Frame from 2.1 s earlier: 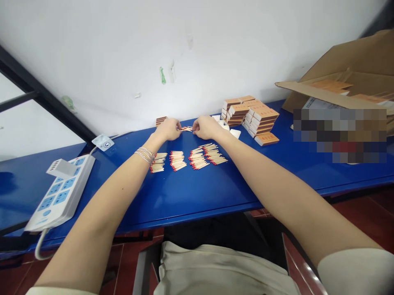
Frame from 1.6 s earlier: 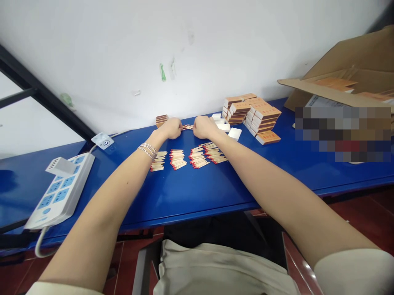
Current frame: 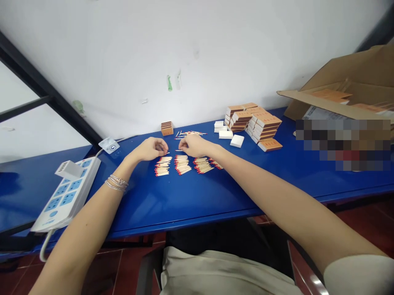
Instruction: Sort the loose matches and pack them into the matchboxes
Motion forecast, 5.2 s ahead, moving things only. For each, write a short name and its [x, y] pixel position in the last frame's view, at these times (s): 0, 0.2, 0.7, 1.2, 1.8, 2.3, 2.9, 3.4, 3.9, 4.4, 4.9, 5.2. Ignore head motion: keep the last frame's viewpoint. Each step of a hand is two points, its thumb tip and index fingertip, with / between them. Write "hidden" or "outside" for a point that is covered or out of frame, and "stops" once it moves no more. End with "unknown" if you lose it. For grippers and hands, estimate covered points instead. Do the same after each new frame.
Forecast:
red-tipped match: hidden hidden [180, 139] [168, 157] hidden hidden hidden hidden hidden hidden hidden hidden
red-tipped match: hidden hidden hidden hidden hidden hidden [179, 135] [185, 140] [201, 148] [199, 153] stops
left hand: [166, 154]/[168, 151] [168, 156]/[169, 155] [228, 206]/[213, 205] [238, 232]/[220, 228] [239, 231]/[220, 228] [236, 230]/[222, 228] stops
right hand: [185, 149]/[181, 152] [188, 152]/[181, 156] [183, 140]/[181, 139] [170, 153]/[170, 154] [185, 139]/[182, 140] [188, 143]/[185, 144] [181, 135]/[184, 129] [185, 141]/[186, 141] [200, 149]/[200, 149] [208, 151]/[209, 151] [200, 141]/[199, 141] [180, 136]/[177, 134]

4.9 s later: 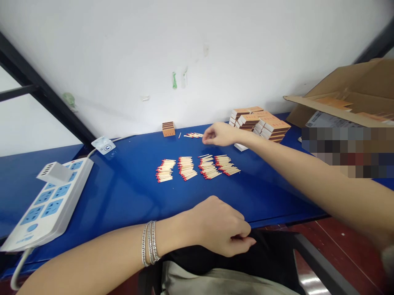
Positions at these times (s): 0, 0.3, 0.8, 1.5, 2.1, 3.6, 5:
red-tipped match: [179, 135] [180, 135] [194, 140] [212, 142] hidden hidden hidden
red-tipped match: hidden hidden hidden hidden hidden [183, 132] [183, 154]
right hand: [205, 143]/[203, 143] [182, 137]/[179, 135] [201, 141]/[196, 142] [216, 142]/[212, 143] [191, 136]/[187, 136] [185, 136]/[181, 136] [187, 154]/[179, 153]

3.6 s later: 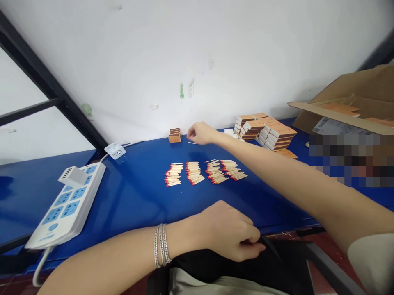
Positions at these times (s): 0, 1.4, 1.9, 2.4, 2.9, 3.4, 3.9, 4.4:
red-tipped match: [190, 138] [190, 160] stops
red-tipped match: hidden hidden [202, 140] [205, 151] [209, 158] hidden hidden hidden
red-tipped match: hidden hidden hidden hidden hidden [209, 141] [218, 150] [228, 158]
right hand: [192, 142]/[187, 142] [193, 159]/[186, 158] [206, 141]/[202, 141] [208, 151]/[203, 152] [216, 158]/[206, 157] [213, 142]/[209, 143] [224, 150]/[221, 151] [233, 155]/[229, 158]

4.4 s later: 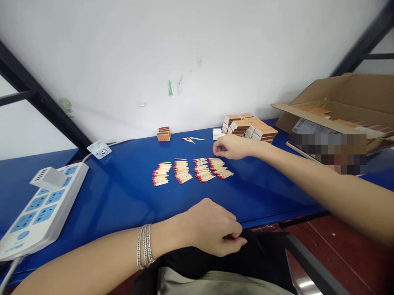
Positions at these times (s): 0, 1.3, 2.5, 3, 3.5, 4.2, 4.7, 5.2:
red-tipped match: hidden hidden [187, 141] [184, 158] hidden hidden hidden hidden
red-tipped match: hidden hidden hidden hidden [188, 139] [192, 153] [194, 154] [198, 150]
right hand: [220, 154]/[217, 156] [175, 150]/[172, 149] [191, 140]/[190, 142] [187, 155]/[184, 156] [190, 141]/[188, 141] [203, 155]/[200, 157] [196, 155]/[192, 155] [199, 152]/[199, 153]

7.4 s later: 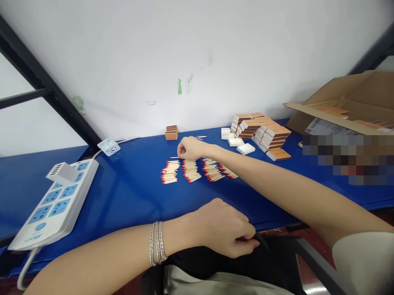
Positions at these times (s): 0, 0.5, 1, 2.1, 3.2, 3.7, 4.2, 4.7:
red-tipped match: hidden [198, 138] [197, 139] [202, 136] [204, 157] hidden hidden hidden
red-tipped match: hidden hidden hidden [200, 137] [200, 137] [205, 139] [222, 154] hidden
right hand: [184, 157]/[181, 159] [202, 139]/[201, 139] [202, 141]/[199, 141] [205, 137]/[202, 137] [205, 154]/[202, 156] [209, 139]/[205, 140] [222, 154]/[217, 153] [234, 181]/[215, 155]

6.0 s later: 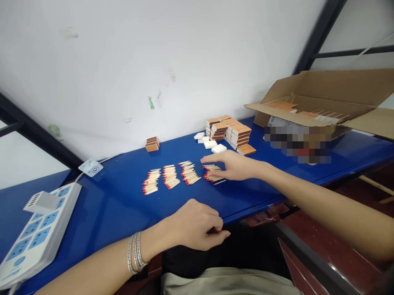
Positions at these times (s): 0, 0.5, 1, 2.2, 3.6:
left hand: [225, 233]/[211, 235] [213, 210]/[201, 213] [216, 211]/[203, 214] [152, 178]/[153, 164] [152, 177]/[155, 169]

